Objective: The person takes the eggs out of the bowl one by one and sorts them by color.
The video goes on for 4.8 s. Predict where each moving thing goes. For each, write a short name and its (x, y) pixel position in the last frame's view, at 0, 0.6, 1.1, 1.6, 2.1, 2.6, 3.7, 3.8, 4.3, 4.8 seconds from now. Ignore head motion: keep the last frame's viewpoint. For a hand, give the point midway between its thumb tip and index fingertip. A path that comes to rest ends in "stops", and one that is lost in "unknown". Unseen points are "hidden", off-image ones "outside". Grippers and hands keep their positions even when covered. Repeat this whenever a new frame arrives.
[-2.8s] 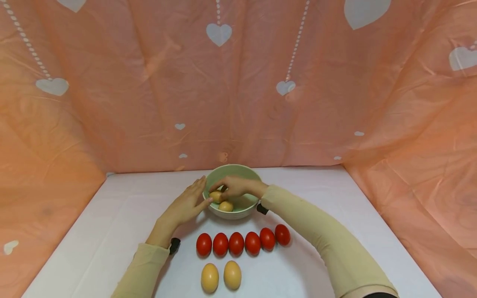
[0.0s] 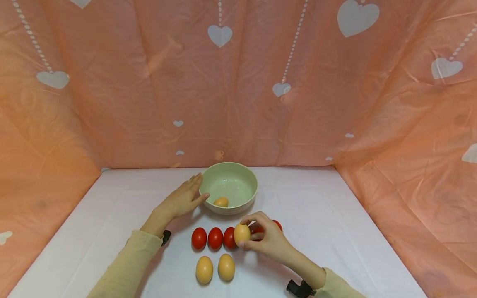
yellow egg: (242, 234) (245, 258) (246, 262) stops
right hand: (237, 235) (239, 258) (239, 263) (238, 265) (238, 265) (239, 262) (224, 196) (222, 196) (219, 200) (218, 203)

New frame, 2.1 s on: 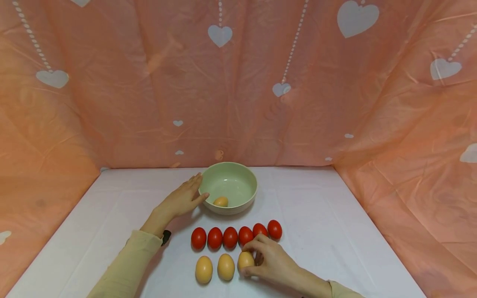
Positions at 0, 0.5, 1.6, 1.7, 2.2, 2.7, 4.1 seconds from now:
yellow egg: (221, 202) (221, 202) (221, 202) (221, 202) (221, 202) (221, 202) (233, 192)
right hand: (238, 265) (239, 262) (223, 196) (222, 196) (218, 200) (218, 203) (227, 192)

